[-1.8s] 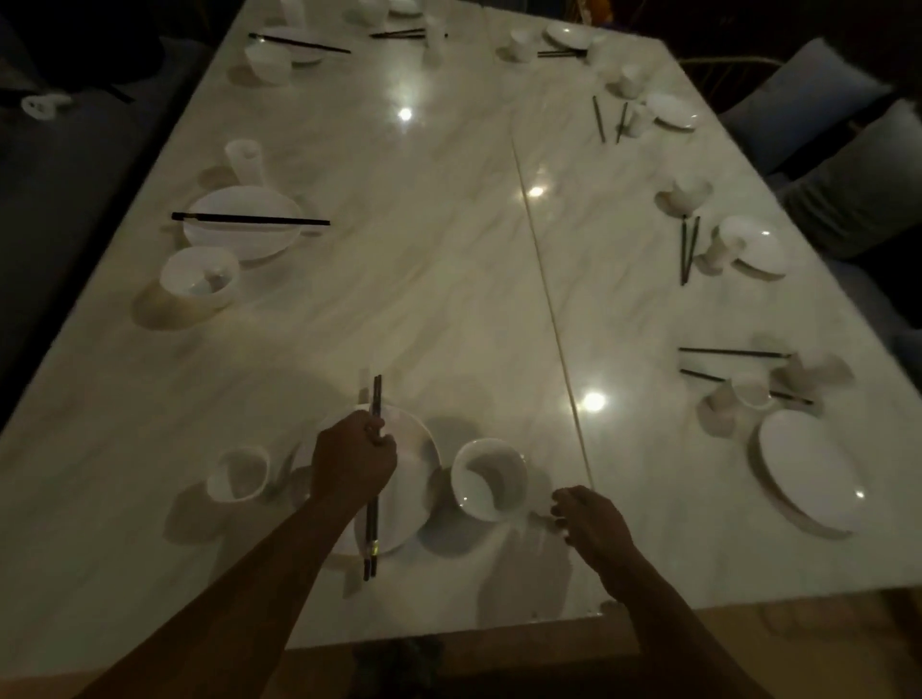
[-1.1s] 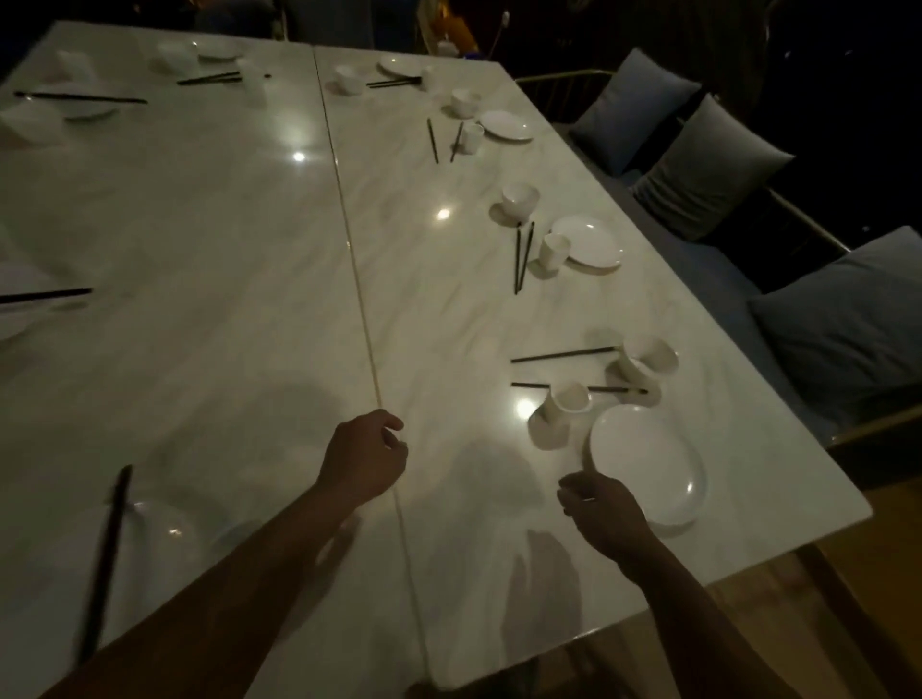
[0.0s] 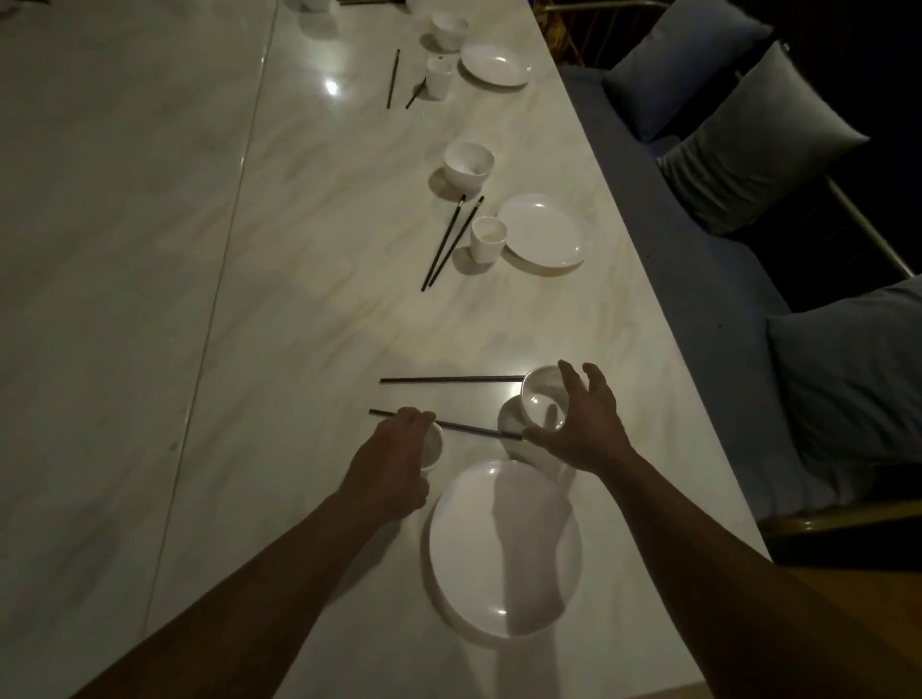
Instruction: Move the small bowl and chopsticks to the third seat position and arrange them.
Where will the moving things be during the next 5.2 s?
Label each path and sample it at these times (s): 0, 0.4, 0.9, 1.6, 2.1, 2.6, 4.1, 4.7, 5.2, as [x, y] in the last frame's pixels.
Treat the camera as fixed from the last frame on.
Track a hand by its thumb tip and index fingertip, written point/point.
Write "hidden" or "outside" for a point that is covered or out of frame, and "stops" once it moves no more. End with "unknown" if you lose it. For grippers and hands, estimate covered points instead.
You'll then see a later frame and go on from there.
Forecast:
small white cup: [426, 444] [401, 455] [395, 557] [403, 573] stops
small white bowl: [550, 398] [544, 397] [596, 469] [624, 521] [627, 524] [631, 522] [643, 532] stops
black chopstick with gold band: [449, 425] [449, 425] [449, 425] [449, 425] [449, 425] [449, 425] [462, 398] [470, 484] [476, 545]
black chopstick with gold band: [458, 379] [458, 379] [458, 379] [458, 379] [458, 379] [458, 379] [538, 342] [533, 493] [518, 535]
left hand: [430, 484]/[430, 410] [407, 486]/[406, 421] [398, 596]/[397, 523] [411, 606]/[402, 533] [417, 601]/[407, 526] [439, 613]/[412, 515] [483, 389]/[462, 395] [487, 481]/[471, 460] [487, 547]/[472, 517]
right hand: [524, 435]/[566, 364] [518, 435]/[546, 364] [589, 521]/[602, 432] [608, 580]/[631, 482] [604, 581]/[640, 487] [602, 556]/[638, 473] [573, 365]/[562, 351] [537, 516]/[537, 501] [521, 550]/[522, 539]

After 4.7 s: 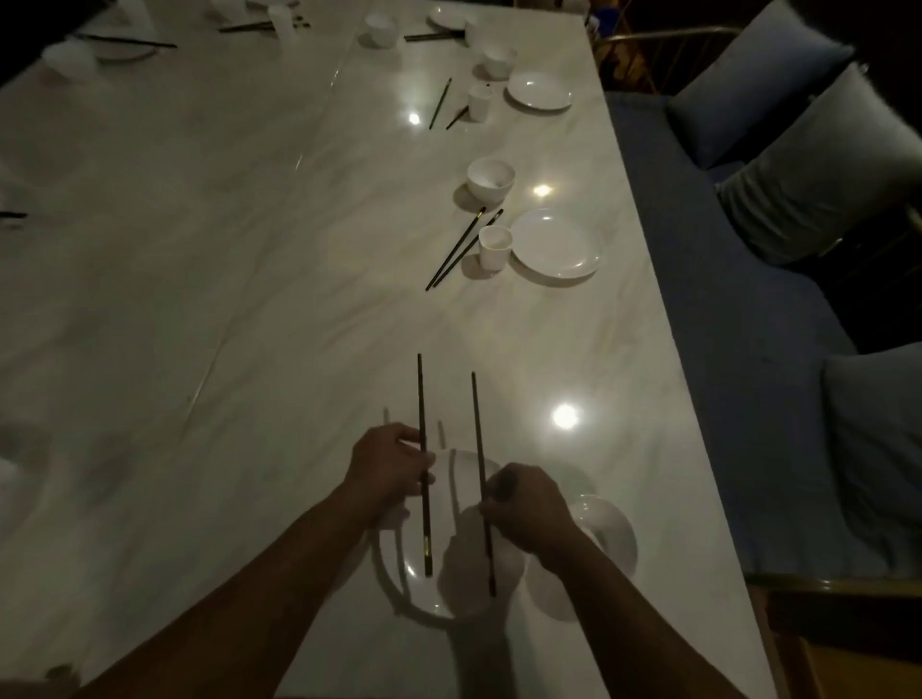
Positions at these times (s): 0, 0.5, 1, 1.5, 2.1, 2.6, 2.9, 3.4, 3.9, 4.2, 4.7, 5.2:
small white bowl: [599, 535] [599, 535] [599, 535] [599, 535] [590, 543] [591, 545] [590, 545] [589, 543] [589, 542] [589, 541] [588, 539] [578, 540]
black chopstick with gold band: [424, 464] [424, 525] [423, 530] [447, 523] [458, 520] [460, 521] [460, 522] [457, 523] [456, 525] [457, 526] [458, 525] [470, 457]
black chopstick with gold band: [483, 483] [466, 524] [466, 522] [466, 522] [467, 521] [468, 522] [465, 522] [464, 523] [462, 524] [462, 525] [463, 526] [473, 459]
left hand: [434, 460]/[424, 439] [428, 524]/[420, 495] [430, 529]/[421, 499] [453, 516]/[450, 508] [457, 518]/[460, 505] [486, 507]/[459, 496] [476, 507]/[461, 498] [475, 509]/[460, 499] [473, 511]/[457, 499] [476, 511]/[457, 500] [475, 498]/[456, 488] [494, 491]/[488, 477]
right hand: [480, 504]/[485, 491] [465, 537]/[470, 527] [464, 534]/[468, 526] [572, 482]/[580, 467] [605, 498]/[604, 487] [605, 498]/[605, 488] [604, 498]/[606, 487] [603, 496]/[599, 494] [602, 495]/[597, 492] [602, 494]/[597, 492] [606, 494]/[598, 491] [643, 504]/[641, 518]

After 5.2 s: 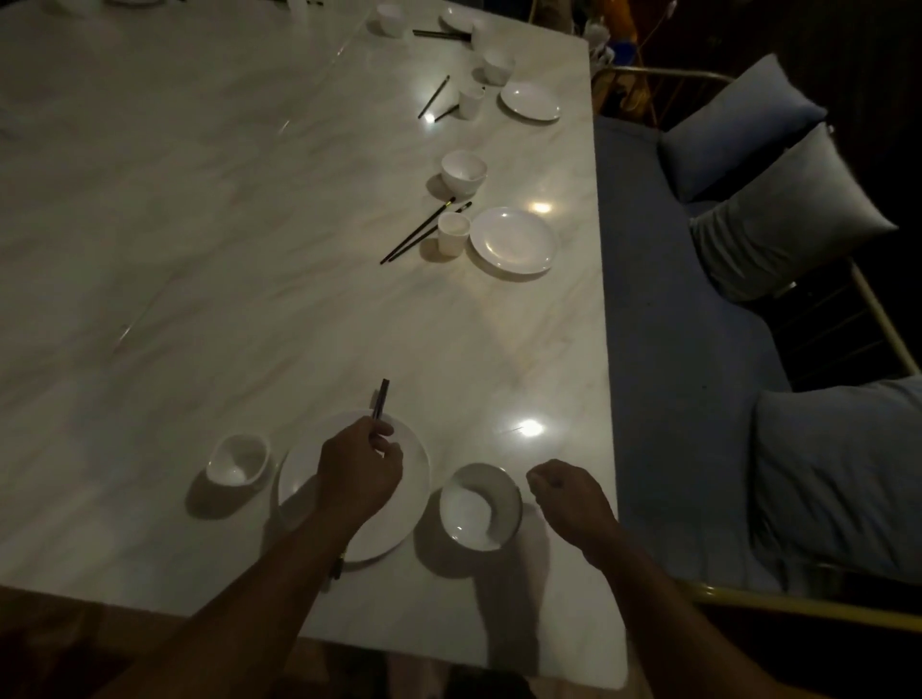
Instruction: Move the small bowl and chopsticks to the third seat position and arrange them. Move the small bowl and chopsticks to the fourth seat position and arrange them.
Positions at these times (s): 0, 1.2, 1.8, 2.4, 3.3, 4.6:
small white cup: [452, 233] [452, 233] [452, 233] [453, 229] [515, 274] [539, 251]
small white bowl: [462, 173] [462, 173] [462, 173] [461, 171] [529, 187] [530, 182]
left hand: [394, 443]/[391, 430] [450, 434]/[439, 422] [469, 238]/[432, 231] [476, 231]/[439, 218] [538, 277]/[504, 267] [538, 239]/[498, 252]
right hand: [534, 477]/[529, 489] [572, 375]/[564, 372] [483, 189]/[471, 175] [484, 186]/[444, 154] [555, 193]/[507, 171] [518, 175]/[488, 164]

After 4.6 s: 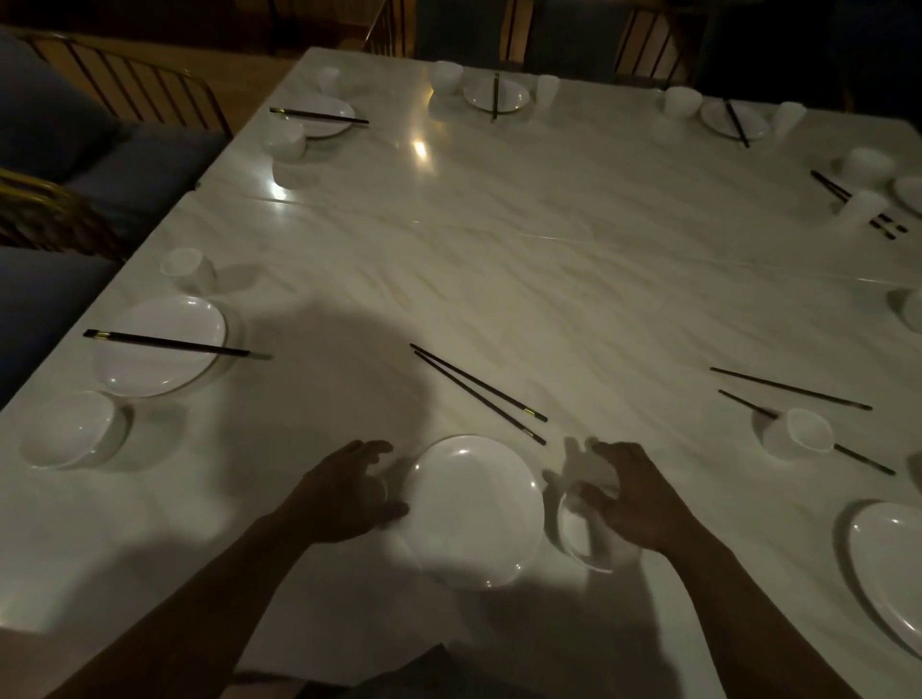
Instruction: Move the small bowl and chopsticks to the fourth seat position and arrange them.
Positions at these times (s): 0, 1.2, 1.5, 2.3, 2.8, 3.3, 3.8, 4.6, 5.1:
black chopstick with gold band: [480, 396] [481, 397] [474, 386] [431, 436] [450, 479] [464, 498] [471, 498] stops
black chopstick with gold band: [478, 382] [506, 362] [553, 364] [488, 490] [482, 496] stops
left hand: [410, 507]/[392, 449] [485, 371]/[464, 387] [476, 366]/[472, 386] [415, 422]/[429, 429] [449, 477]/[454, 472] [455, 491]/[461, 489] [470, 492]/[471, 486] [490, 480]/[473, 457] [491, 482]/[475, 459]
right hand: [573, 489]/[593, 443] [520, 373]/[524, 372] [557, 372]/[554, 364] [477, 496]/[486, 493] [470, 501]/[481, 500] [549, 467]/[552, 461] [611, 490]/[610, 484] [613, 496]/[613, 486] [615, 497]/[613, 486]

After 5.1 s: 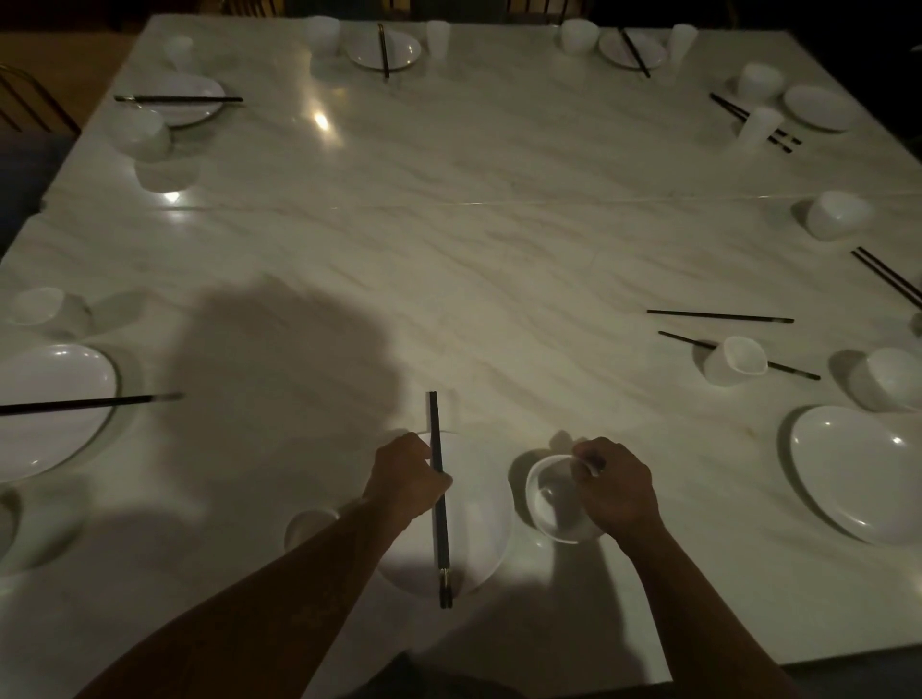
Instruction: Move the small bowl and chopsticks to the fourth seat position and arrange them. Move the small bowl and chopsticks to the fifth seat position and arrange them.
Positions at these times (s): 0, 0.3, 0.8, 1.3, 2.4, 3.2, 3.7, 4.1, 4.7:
left hand: [452, 480]/[432, 458] [453, 482]/[434, 461] [453, 484]/[434, 462] [449, 483]/[430, 460] [441, 446]/[421, 458] [446, 449]/[429, 451] [488, 402]/[479, 399] [699, 377]/[674, 344] [776, 370]/[747, 338]
right hand: [578, 466]/[574, 455] [582, 470]/[575, 456] [583, 473]/[577, 459] [581, 471]/[576, 458] [589, 467]/[569, 459] [583, 469]/[570, 459] [636, 462]/[626, 454] [821, 362]/[814, 356] [906, 412]/[872, 343]

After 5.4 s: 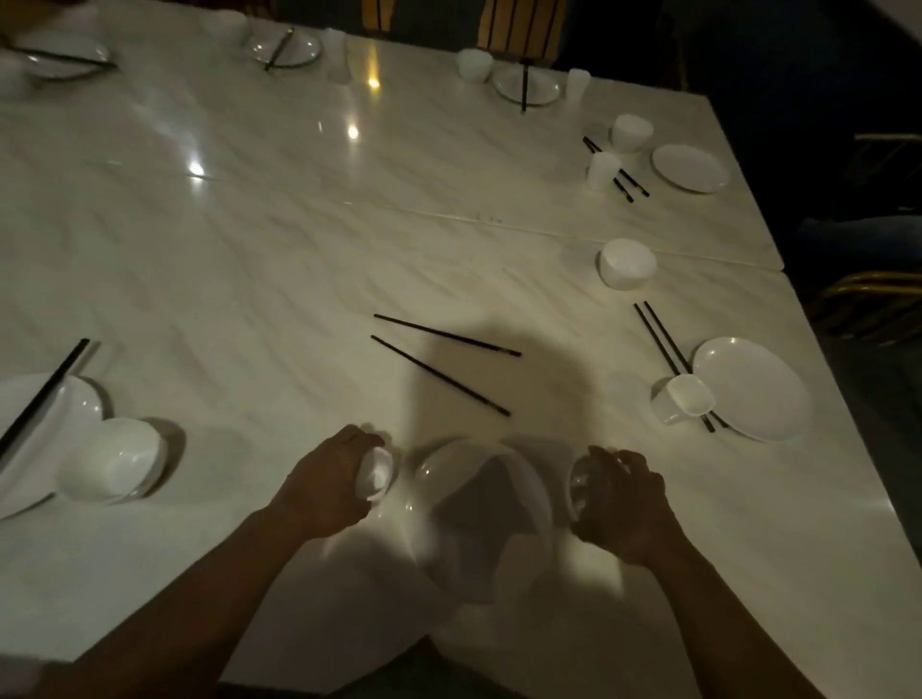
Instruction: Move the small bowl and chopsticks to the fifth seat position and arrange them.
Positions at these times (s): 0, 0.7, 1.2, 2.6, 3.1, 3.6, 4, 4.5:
small white cup: [372, 473] [371, 513] [372, 513] [366, 504] stops
small white bowl: [595, 490] [614, 529] [613, 533] hidden [622, 533] stops
black chopstick with gold band: [441, 376] [441, 376] [441, 376] [443, 377] [430, 343] [456, 467] [457, 511] [461, 513]
black chopstick with gold band: [448, 334] [448, 334] [448, 334] [444, 332] [519, 348] [512, 489] [496, 512] [491, 512]
left hand: [376, 506]/[384, 442] [378, 554]/[380, 483] [379, 551]/[377, 485] [443, 355]/[435, 373] [431, 333]/[431, 342] [461, 472]/[465, 459] [461, 521]/[462, 508] [465, 511]/[466, 513]
right hand: [564, 530]/[593, 446] [594, 594]/[609, 484] [595, 592]/[613, 487] [456, 333]/[456, 330] [524, 349]/[519, 342] [505, 488]/[513, 481] [487, 515]/[499, 513] [486, 511]/[491, 507]

